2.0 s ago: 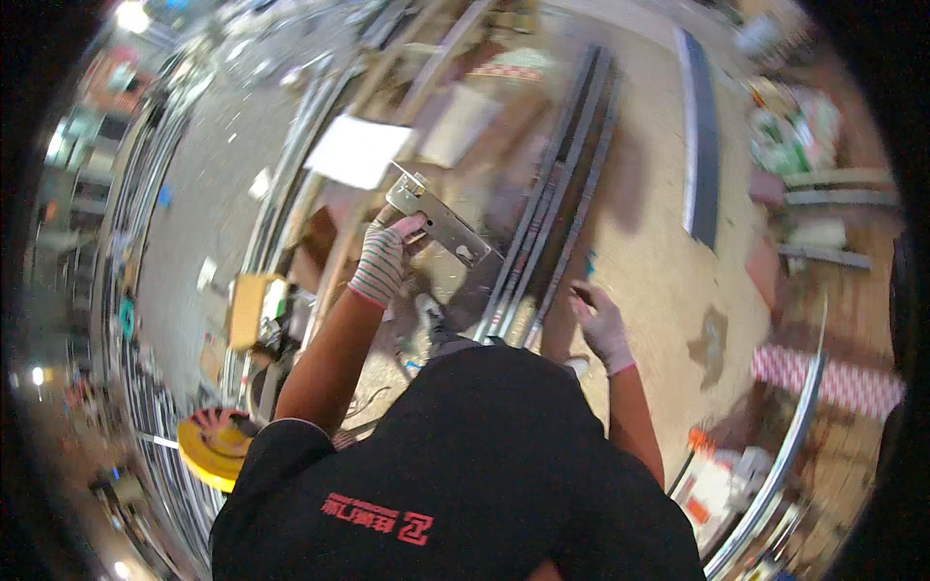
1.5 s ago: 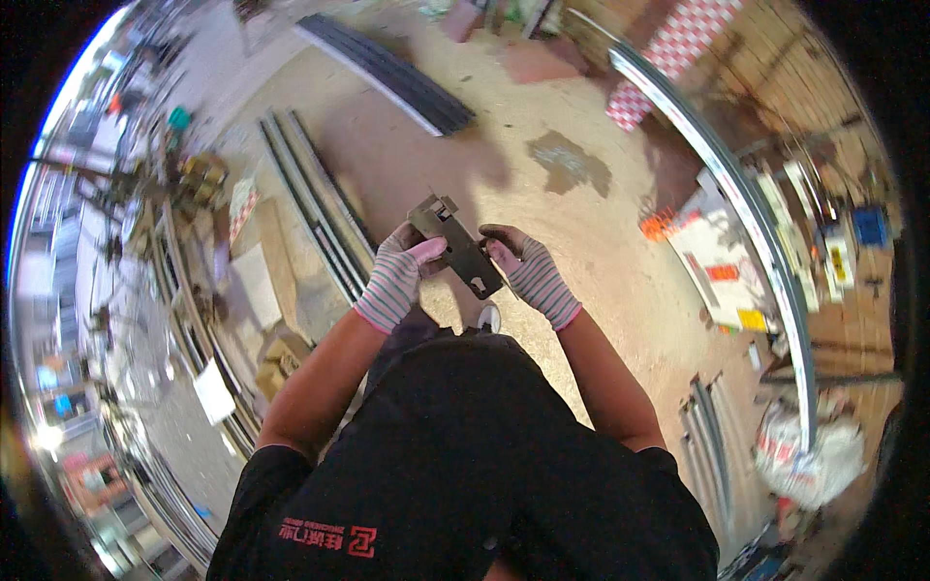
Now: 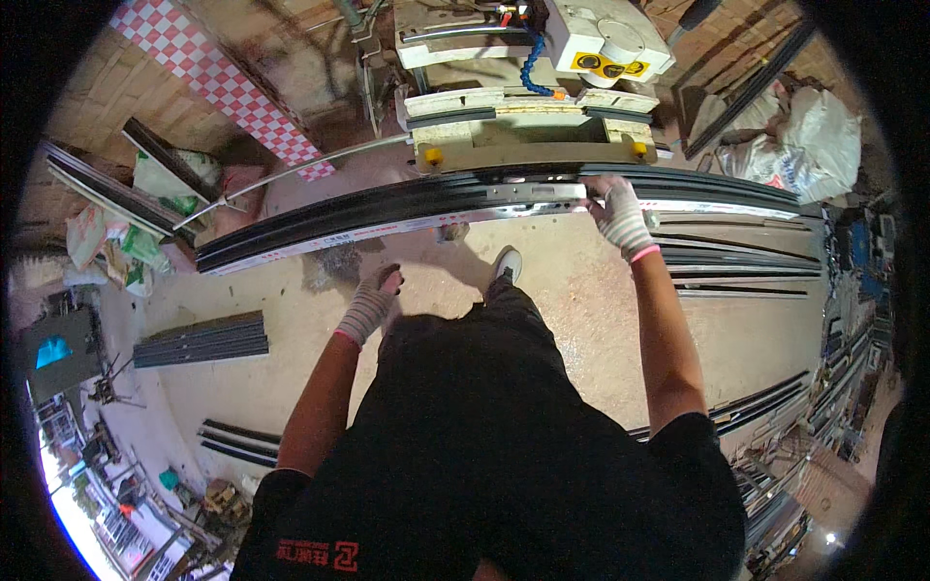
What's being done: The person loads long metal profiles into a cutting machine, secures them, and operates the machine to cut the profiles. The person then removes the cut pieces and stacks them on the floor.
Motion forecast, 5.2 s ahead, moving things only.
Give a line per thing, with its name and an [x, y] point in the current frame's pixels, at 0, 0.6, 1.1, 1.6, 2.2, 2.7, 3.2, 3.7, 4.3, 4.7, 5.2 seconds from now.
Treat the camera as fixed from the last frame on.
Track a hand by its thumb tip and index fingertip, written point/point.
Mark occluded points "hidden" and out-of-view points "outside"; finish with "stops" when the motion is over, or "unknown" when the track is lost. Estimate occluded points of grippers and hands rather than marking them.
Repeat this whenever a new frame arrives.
metal mortise lock body: [535, 193] [525, 175] [524, 176] [529, 183] [539, 198] hidden hidden hidden hidden hidden hidden
long dark metal profile with white printed film: [487, 196] [487, 196] [487, 196] [487, 196] [541, 203] [527, 206] stops
left hand: [398, 274]/[399, 269] [446, 215]/[438, 202] [495, 179]/[482, 170] [499, 185]/[482, 184] [506, 210]/[479, 195] [492, 246]/[486, 192] [482, 245]/[486, 192] stops
right hand: [581, 201]/[583, 182] [571, 179]/[566, 166] [569, 183]/[561, 162] [563, 189]/[560, 167] [584, 205]/[586, 192] [595, 234]/[592, 189] stops

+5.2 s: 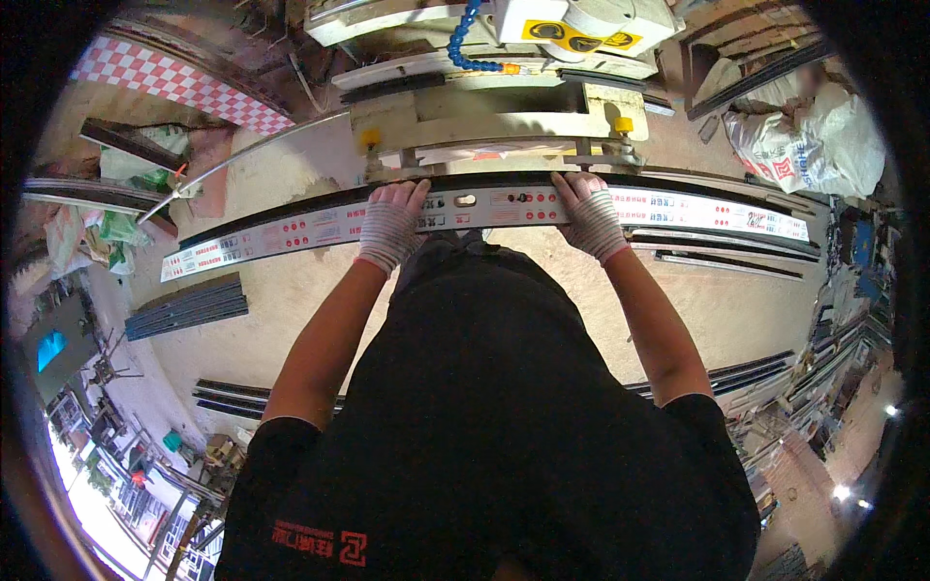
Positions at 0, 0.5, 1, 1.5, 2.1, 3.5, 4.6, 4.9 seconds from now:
metal mortise lock body: hidden hidden hidden hidden hidden [493, 183] [501, 169] [496, 161]
long dark metal profile with white printed film: [468, 203] [472, 203] [469, 205] [472, 202] [474, 201] [482, 221] [468, 201] [468, 201]
left hand: [424, 235]/[425, 182] [422, 237]/[422, 181] [425, 235]/[424, 180] [423, 236]/[423, 180] [424, 233]/[424, 181] [436, 210]/[429, 173] [443, 184]/[424, 180] [433, 157]/[428, 159]
right hand: [559, 219]/[557, 174] [557, 220]/[555, 175] [528, 230]/[531, 194] [514, 239]/[510, 213] [563, 217]/[563, 176] [558, 201]/[554, 167] [555, 163]/[568, 167] [560, 145]/[565, 144]

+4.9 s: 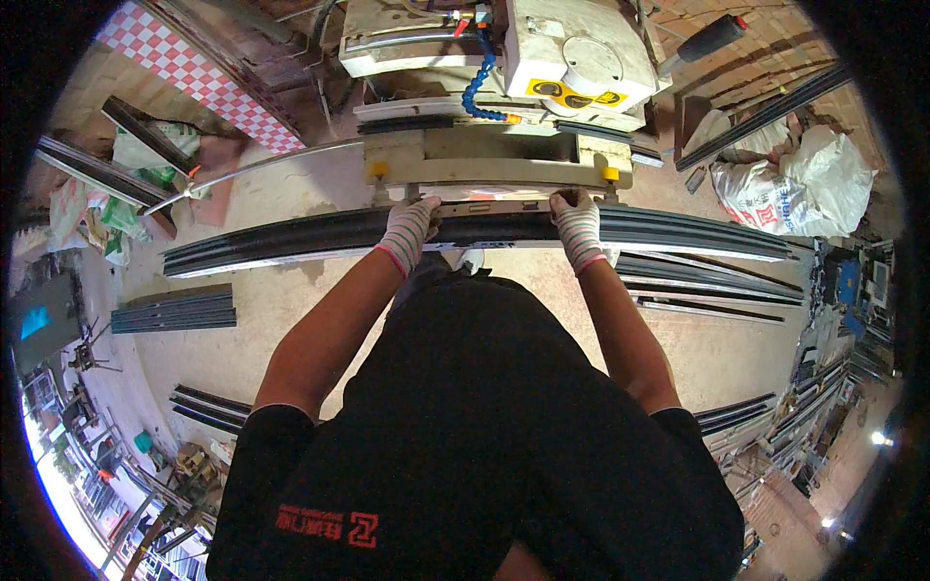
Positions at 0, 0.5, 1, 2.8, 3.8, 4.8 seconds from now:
metal mortise lock body: [494, 205] [459, 175] [358, 221] [337, 573] outside hidden
left hand: [438, 195]/[433, 198] [443, 172]/[437, 164] [303, 233]/[339, 211] outside/[341, 573] outside [380, 553]/[382, 541]
right hand: [553, 194]/[558, 193] [524, 190]/[523, 180] [408, 237]/[401, 218] outside outside/[400, 576] [407, 574]/[414, 575]

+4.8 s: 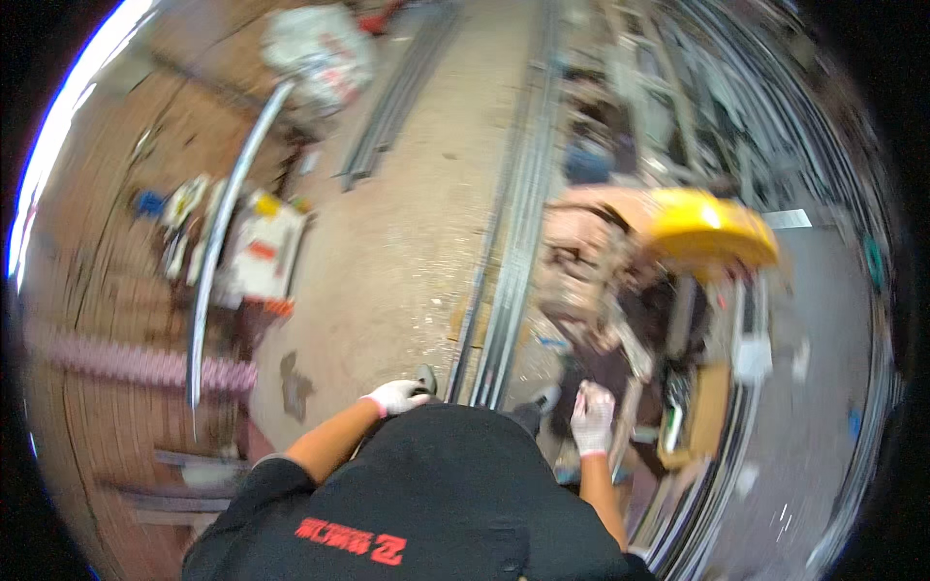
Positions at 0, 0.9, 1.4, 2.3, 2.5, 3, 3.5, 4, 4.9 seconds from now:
long dark metal profile with white printed film: [215, 232] [215, 232] [215, 232] [241, 224] [241, 222] [242, 225] [263, 193] [302, 168] [371, 63]
left hand: [429, 400]/[426, 392] [274, 350]/[281, 353] [251, 323]/[256, 330] [228, 213]/[231, 225] [229, 208]/[241, 219] [235, 219]/[241, 229] [256, 185]/[266, 194] [296, 153]/[303, 162] [369, 50]/[373, 63]
right hand: [578, 397]/[584, 383] [441, 320]/[446, 320] [384, 257]/[394, 259] [372, 240]/[381, 240] [347, 243]/[356, 244] [307, 231]/[319, 236] [376, 215]/[387, 223] [410, 140]/[423, 146] [433, 38]/[439, 42]

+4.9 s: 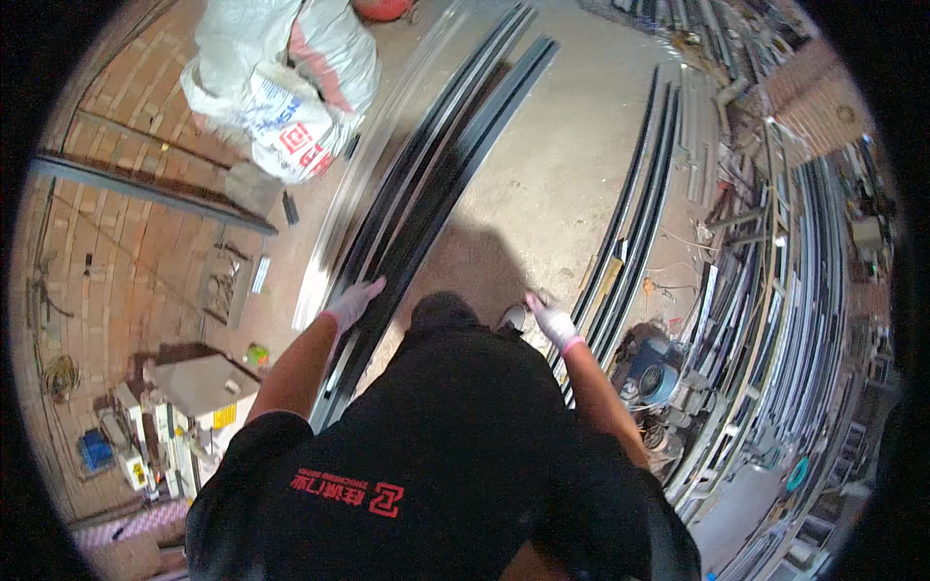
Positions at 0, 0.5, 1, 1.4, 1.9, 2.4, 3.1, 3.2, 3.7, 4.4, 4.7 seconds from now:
long dark metal profile with white printed film: [381, 290] [460, 200] [486, 166] [511, 161] [493, 189] [481, 215] [414, 279] stops
left hand: [381, 278]/[384, 287] [460, 172]/[465, 198] [450, 159]/[444, 187] [428, 243]/[419, 261] [459, 223]/[449, 243] [453, 225]/[445, 246] [460, 222]/[450, 228] [476, 240]/[469, 248] [431, 344]/[436, 351] [606, 330]/[609, 330] [545, 439]/[544, 443]
right hand: [526, 298]/[531, 290] [472, 182]/[470, 189] [507, 120]/[500, 131] [529, 97]/[521, 109] [528, 107]/[521, 116] [533, 147]/[536, 163] [553, 169]/[559, 178] [562, 161]/[567, 173] [517, 156]/[518, 158] [456, 243]/[455, 238] [437, 311]/[435, 308]

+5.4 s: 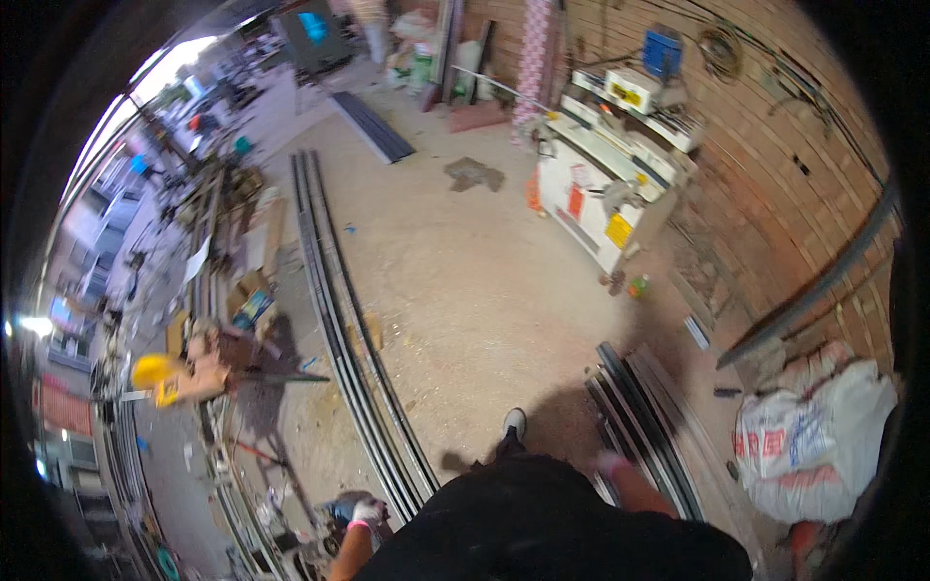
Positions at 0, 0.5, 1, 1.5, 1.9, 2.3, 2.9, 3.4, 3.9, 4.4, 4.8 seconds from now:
short black profile piece: [651, 171] [651, 171] [651, 171] [650, 179] [654, 228] [488, 295] [553, 231] [538, 174] [519, 172] [484, 136] [452, 125]
short black profile piece: [570, 119] [570, 119] [570, 119] [570, 119] [570, 119] [577, 133] [561, 112] [540, 176] [520, 172] [482, 134] [452, 120]
left hand: [382, 499]/[384, 501] [415, 418]/[415, 418] [380, 208]/[379, 213] [483, 147]/[483, 147] [556, 124]/[560, 122] [565, 134]/[571, 133] [547, 117]/[552, 118] [545, 180]/[536, 186] [525, 177]/[512, 184] [487, 144]/[481, 151] [453, 131]/[449, 137]
right hand: [586, 464]/[596, 461] [572, 299]/[578, 296] [640, 232]/[650, 229] [660, 204]/[665, 202] [644, 265]/[651, 271] [460, 312]/[456, 319] [543, 256]/[545, 260] [537, 185]/[539, 188] [517, 178]/[517, 184] [493, 152]/[494, 160] [505, 174]/[514, 184]

